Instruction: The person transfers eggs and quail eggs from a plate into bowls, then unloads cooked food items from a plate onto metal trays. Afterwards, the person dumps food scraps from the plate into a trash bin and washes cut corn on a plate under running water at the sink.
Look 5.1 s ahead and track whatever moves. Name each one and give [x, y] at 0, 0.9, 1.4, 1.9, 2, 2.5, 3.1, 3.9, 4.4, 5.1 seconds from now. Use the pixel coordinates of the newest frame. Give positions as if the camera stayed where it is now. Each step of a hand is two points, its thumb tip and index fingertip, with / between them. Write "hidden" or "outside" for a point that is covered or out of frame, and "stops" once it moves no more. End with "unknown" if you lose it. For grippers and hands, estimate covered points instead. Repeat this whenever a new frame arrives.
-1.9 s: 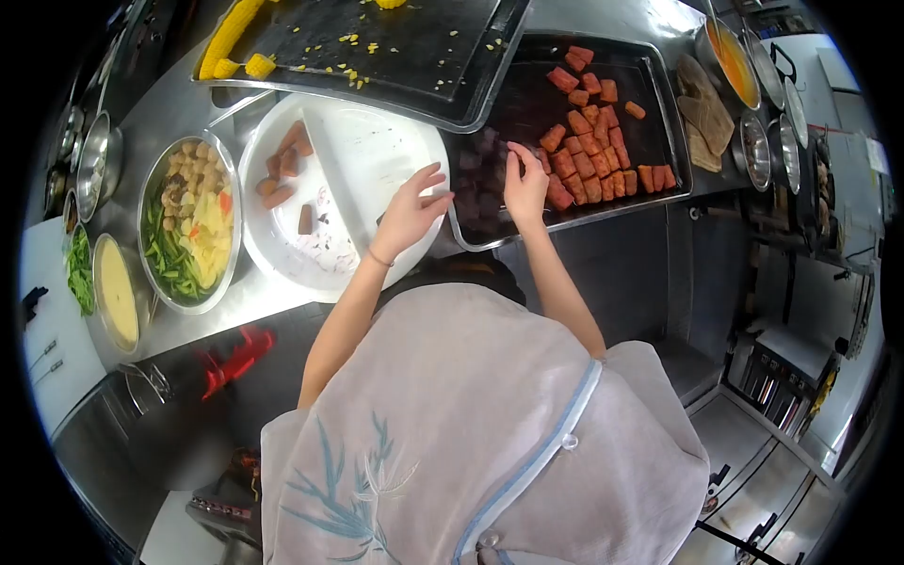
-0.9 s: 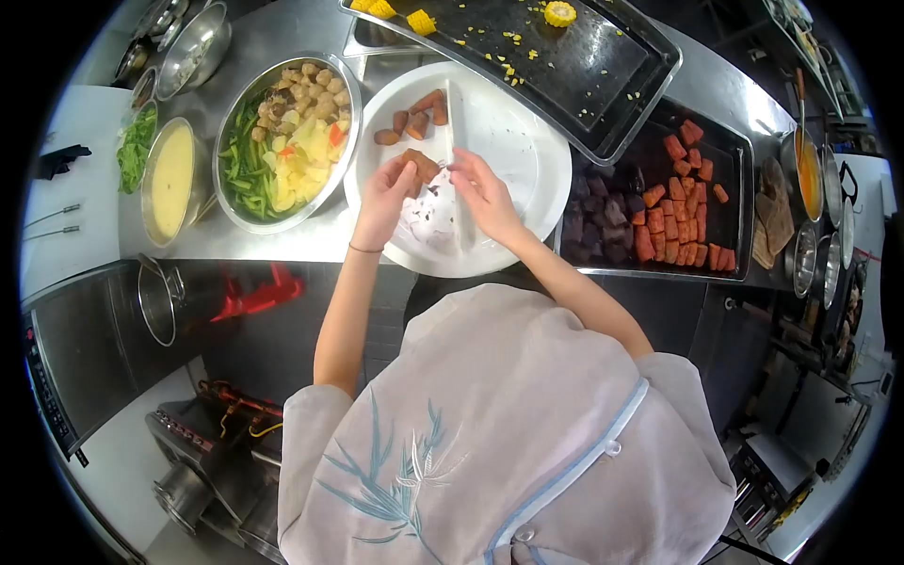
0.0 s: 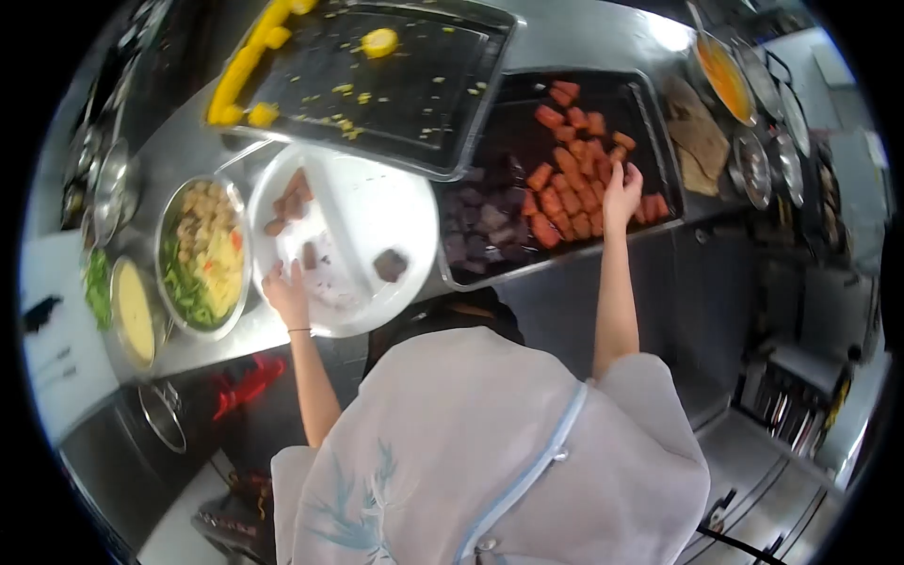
white divided plate: [340, 236] [354, 321] [393, 371] [638, 358] [673, 352] [759, 364] [800, 336] [832, 244] [829, 192] [808, 111]
left hand: [297, 266]/[277, 267] [329, 385]/[318, 364] [365, 373]/[354, 338] [574, 378]/[574, 334] [624, 366]/[628, 327] [761, 337]/[766, 328] [804, 315]/[807, 307] [833, 255]/[831, 243] [830, 215]/[826, 205] [815, 126]/[810, 118]
right hand: [616, 162]/[623, 162] [429, 337]/[421, 325] [456, 419]/[461, 384] [641, 415]/[656, 392] [667, 409]/[678, 391] [734, 410]/[734, 409] [785, 375]/[782, 376] [834, 270]/[833, 263] [832, 197]/[828, 187] [814, 126]/[808, 117]

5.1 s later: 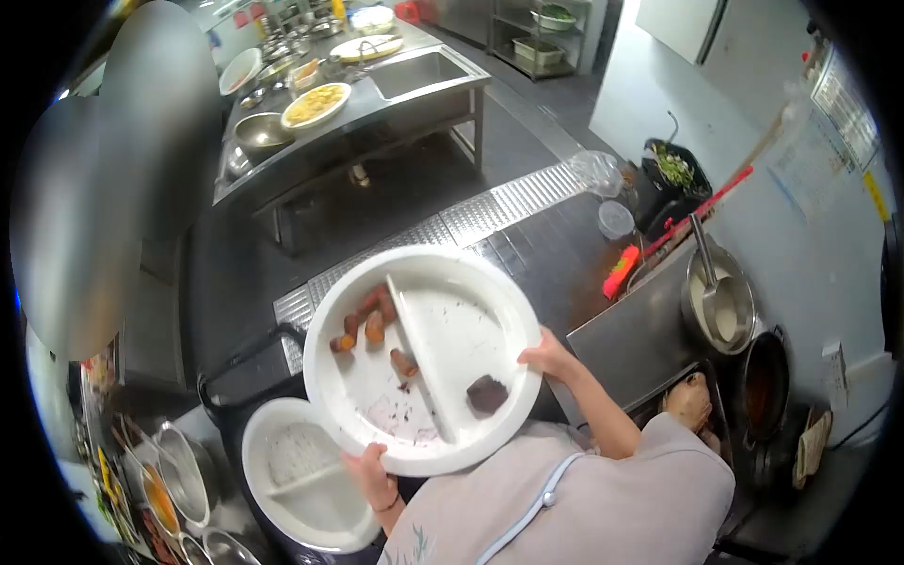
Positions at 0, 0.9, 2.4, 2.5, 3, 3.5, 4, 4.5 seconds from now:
white divided plate: [422, 359] [586, 135] [702, 177] [703, 178] [710, 173] [661, 146] [589, 150] [521, 161]
left hand: [379, 445]/[359, 426] [538, 123]/[537, 117] [667, 185]/[666, 193] [668, 189]/[667, 197] [674, 188]/[674, 193] [650, 134]/[650, 139] [626, 152]/[629, 166] [580, 179]/[580, 194]
right hand: [518, 355]/[507, 326] [626, 181]/[630, 178] [722, 160]/[727, 168] [722, 159]/[730, 167] [725, 152]/[735, 159] [663, 137]/[667, 149] [559, 125]/[553, 134] [489, 122]/[475, 136]

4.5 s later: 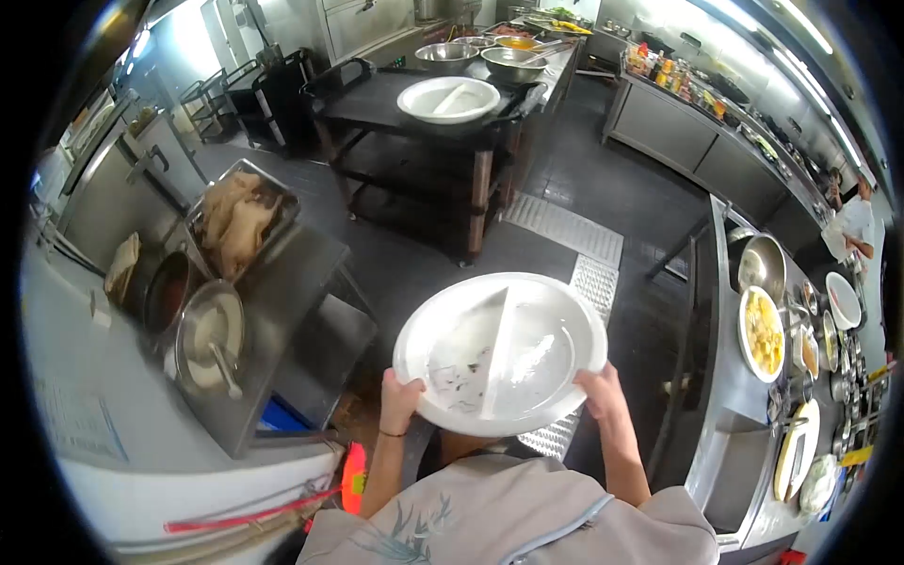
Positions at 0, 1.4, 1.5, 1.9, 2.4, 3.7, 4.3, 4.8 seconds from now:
white divided plate: [500, 352] [348, 107] [353, 105] [377, 108] [385, 82] hidden hidden hidden
left hand: [421, 384]/[413, 371] [309, 107]/[305, 107] [315, 105]/[312, 105] [338, 112]/[337, 110] [394, 79]/[392, 68] [675, 190]/[682, 190] [715, 207]/[718, 206] [734, 214]/[738, 214]
right hand: [575, 377]/[575, 356] [381, 116]/[385, 121] [383, 112]/[386, 120] [406, 105]/[402, 116] [461, 144]/[465, 150] [673, 295]/[669, 293] [761, 324]/[760, 320] [761, 323]/[758, 320]

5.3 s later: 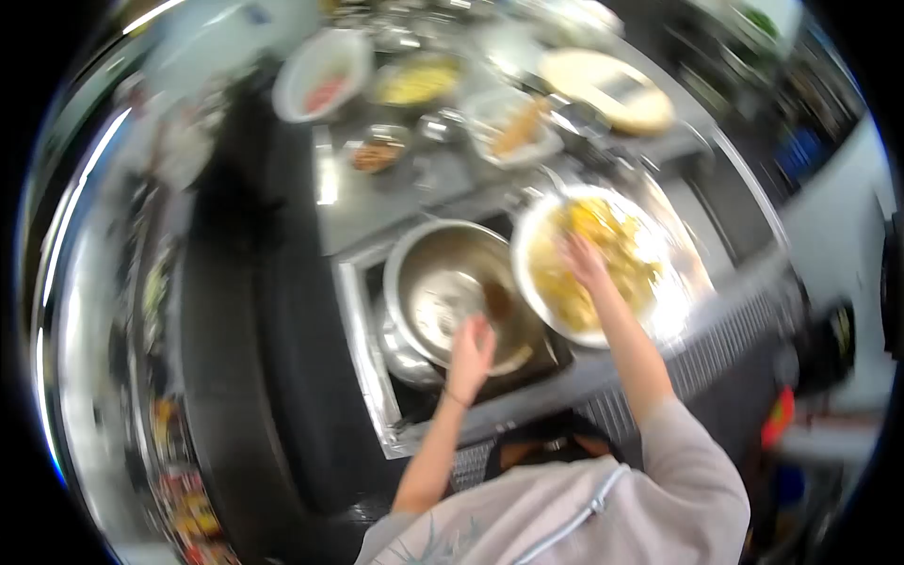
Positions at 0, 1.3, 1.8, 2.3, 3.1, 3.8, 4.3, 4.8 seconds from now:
white plate of cut corn: [593, 264] [590, 267] [593, 266] [586, 251] stops
left hand: [491, 327]/[482, 313] [529, 252]/[514, 249] [537, 286]/[532, 291] [539, 297]/[536, 302] [417, 514]/[411, 510] [399, 535]/[395, 531] [400, 528]/[398, 524] [409, 529]/[407, 526]
right hand: [579, 230]/[567, 228] [624, 333]/[636, 323] [658, 300]/[665, 285] [645, 260]/[659, 252] [560, 222]/[556, 221] [588, 208]/[569, 206] [568, 201]/[558, 200] [568, 208]/[557, 210]

